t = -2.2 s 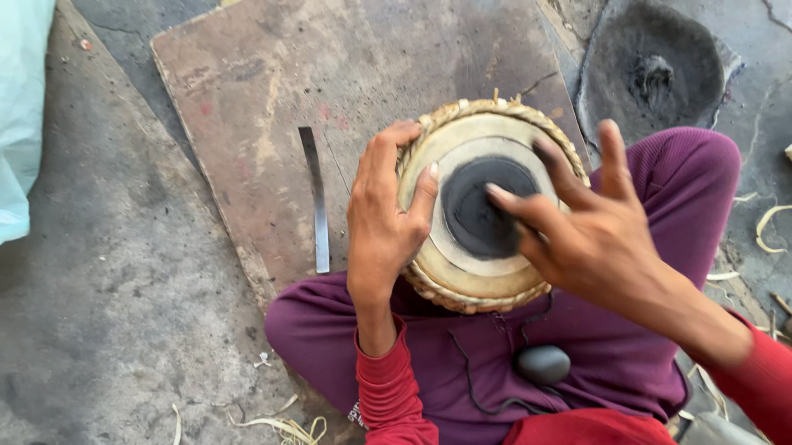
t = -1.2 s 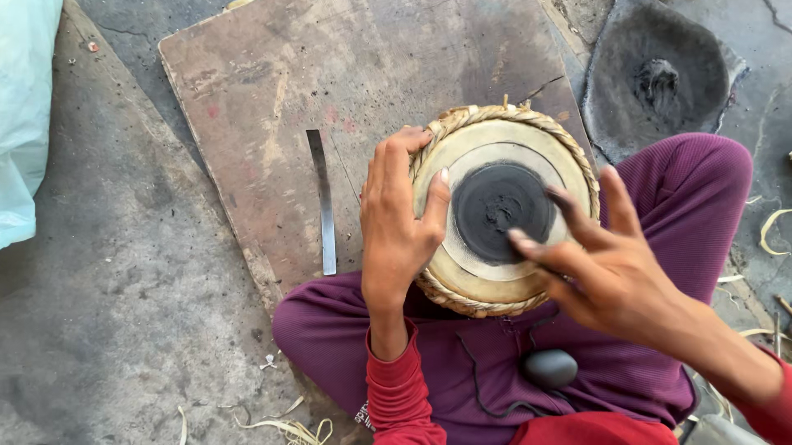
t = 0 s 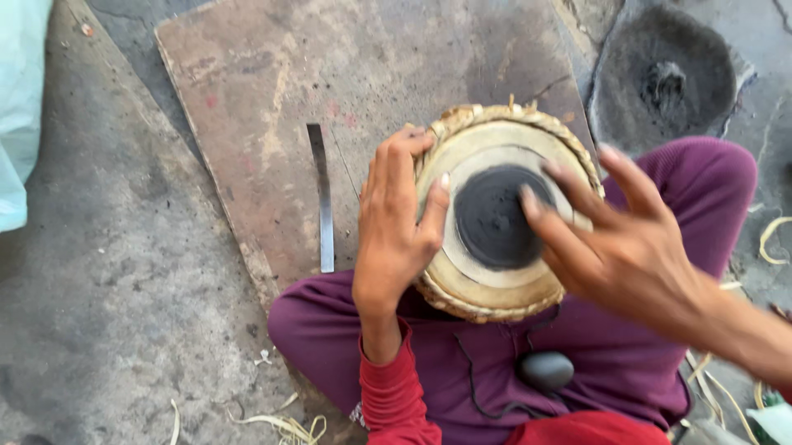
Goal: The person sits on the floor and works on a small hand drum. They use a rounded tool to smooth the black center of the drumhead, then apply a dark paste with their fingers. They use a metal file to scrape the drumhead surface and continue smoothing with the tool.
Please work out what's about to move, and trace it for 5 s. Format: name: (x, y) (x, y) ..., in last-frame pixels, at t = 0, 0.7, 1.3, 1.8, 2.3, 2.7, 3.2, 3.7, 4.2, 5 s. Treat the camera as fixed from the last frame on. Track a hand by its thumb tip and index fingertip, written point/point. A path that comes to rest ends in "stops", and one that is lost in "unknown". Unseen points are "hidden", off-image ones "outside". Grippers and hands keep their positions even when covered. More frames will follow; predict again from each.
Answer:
small hand drum with black center: (505, 215) (498, 212) (498, 214) (498, 214) (502, 215) (497, 214) (499, 214) (485, 211) (491, 212) (493, 213)
left hand: (443, 178)/(428, 137) (434, 174)/(419, 137) (435, 176)/(419, 138) (433, 176)/(417, 139) (436, 179)/(421, 140) (438, 180)/(423, 140) (437, 178)/(424, 141) (400, 205)/(382, 188) (412, 166)/(394, 139) (415, 169)/(396, 141)
right hand: (548, 234)/(521, 207) (528, 268)/(504, 234) (525, 269)/(503, 239) (537, 265)/(511, 238) (552, 264)/(522, 234) (529, 214)/(510, 187) (514, 214)/(492, 190) (540, 218)/(526, 197) (530, 234)/(501, 211) (533, 234)/(510, 210)

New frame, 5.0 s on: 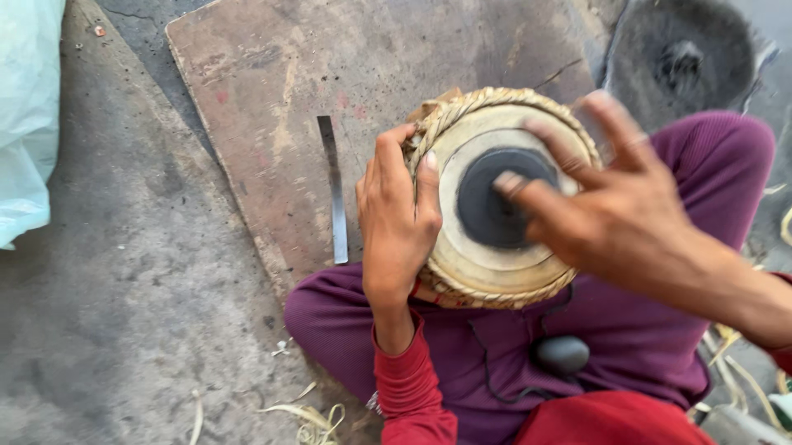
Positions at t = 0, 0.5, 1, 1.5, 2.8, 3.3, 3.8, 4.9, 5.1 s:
left hand: (428, 156)/(409, 129) (426, 155)/(408, 127) (427, 157)/(412, 129) (429, 155)/(412, 124) (430, 158)/(413, 126) (429, 157)/(412, 123) (416, 157)/(399, 137) (437, 150)/(431, 115) (441, 155)/(435, 114)
right hand: (548, 219)/(524, 196) (546, 226)/(524, 200) (559, 223)/(537, 196) (541, 199)/(517, 169) (543, 206)/(524, 173) (504, 220)/(478, 194) (554, 198)/(574, 167) (544, 248)/(502, 228) (535, 202)/(500, 178)

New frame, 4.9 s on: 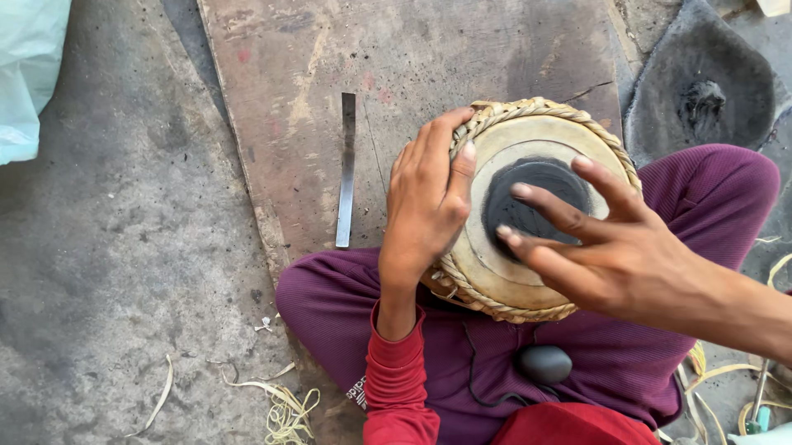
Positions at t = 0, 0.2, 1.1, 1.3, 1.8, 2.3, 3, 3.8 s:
left hand: (466, 148)/(465, 111) (470, 153)/(470, 110) (465, 153)/(464, 114) (464, 152)/(463, 112) (462, 156)/(460, 114) (464, 160)/(461, 116) (464, 163)/(460, 119) (457, 163)/(456, 123)
right hand: (554, 263)/(517, 237) (553, 216)/(525, 187) (574, 283)/(550, 255) (542, 231)/(514, 199) (546, 257)/(519, 223) (559, 273)/(534, 252) (554, 282)/(528, 257) (549, 277)/(534, 256)

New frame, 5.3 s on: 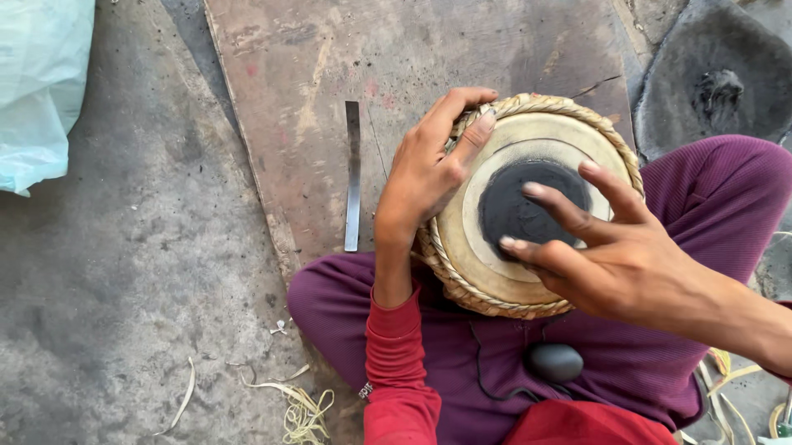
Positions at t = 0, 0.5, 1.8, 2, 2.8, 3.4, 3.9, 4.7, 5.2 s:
left hand: (488, 119)/(488, 94) (482, 115)/(485, 94) (480, 121)/(487, 98) (479, 122)/(485, 98) (471, 123)/(480, 97) (476, 124)/(484, 97) (473, 124)/(483, 97) (476, 122)/(486, 96) (485, 135)/(473, 103)
right hand: (547, 267)/(516, 245) (571, 262)/(555, 237) (569, 212)/(550, 179) (577, 282)/(554, 254) (551, 274)/(521, 254) (563, 285)/(543, 255) (575, 211)/(559, 182) (547, 217)/(543, 188) (586, 225)/(577, 206)

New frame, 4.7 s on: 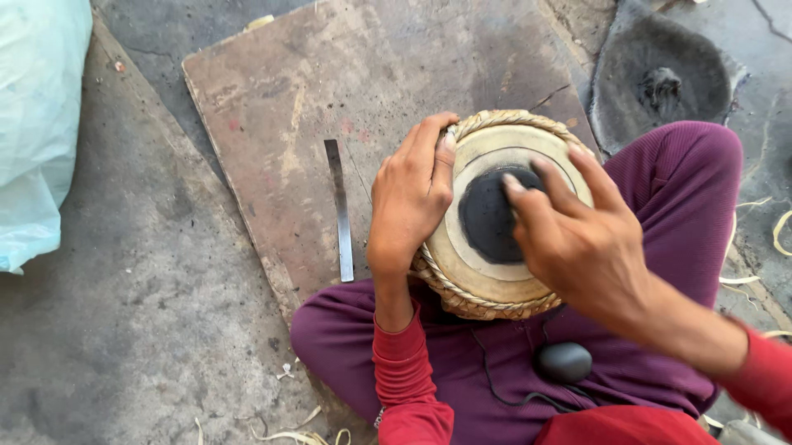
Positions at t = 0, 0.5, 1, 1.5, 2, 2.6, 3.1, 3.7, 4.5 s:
left hand: (445, 141)/(450, 117) (454, 150)/(439, 125) (462, 148)/(458, 122) (463, 152)/(462, 124) (451, 153)/(449, 125) (452, 156)/(449, 127) stops
right hand: (525, 217)/(516, 190) (562, 220)/(550, 203) (551, 274)/(522, 257) (547, 235)/(521, 215) (558, 274)/(524, 259) (559, 284)/(539, 269) (543, 223)/(520, 200) (528, 234)/(502, 213) (553, 221)/(532, 199)

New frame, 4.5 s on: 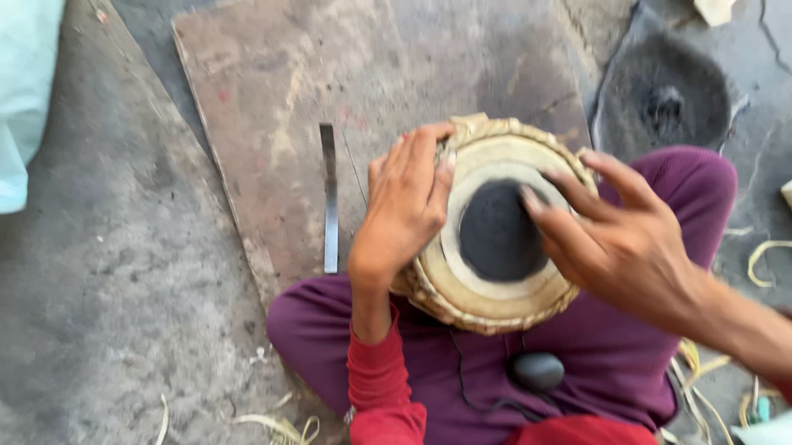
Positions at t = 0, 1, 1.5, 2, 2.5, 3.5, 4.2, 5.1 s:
left hand: (448, 163)/(448, 131) (445, 160)/(446, 126) (454, 151)/(439, 123) (454, 156)/(448, 130) (453, 157)/(444, 131) (451, 160)/(444, 135) (450, 162)/(441, 137) (458, 150)/(461, 119)
right hand: (543, 234)/(525, 211) (548, 259)/(568, 231) (542, 269)/(523, 240) (514, 238)/(490, 213) (535, 283)/(521, 262) (520, 264)/(495, 248) (534, 282)/(528, 265) (566, 295)/(578, 245)

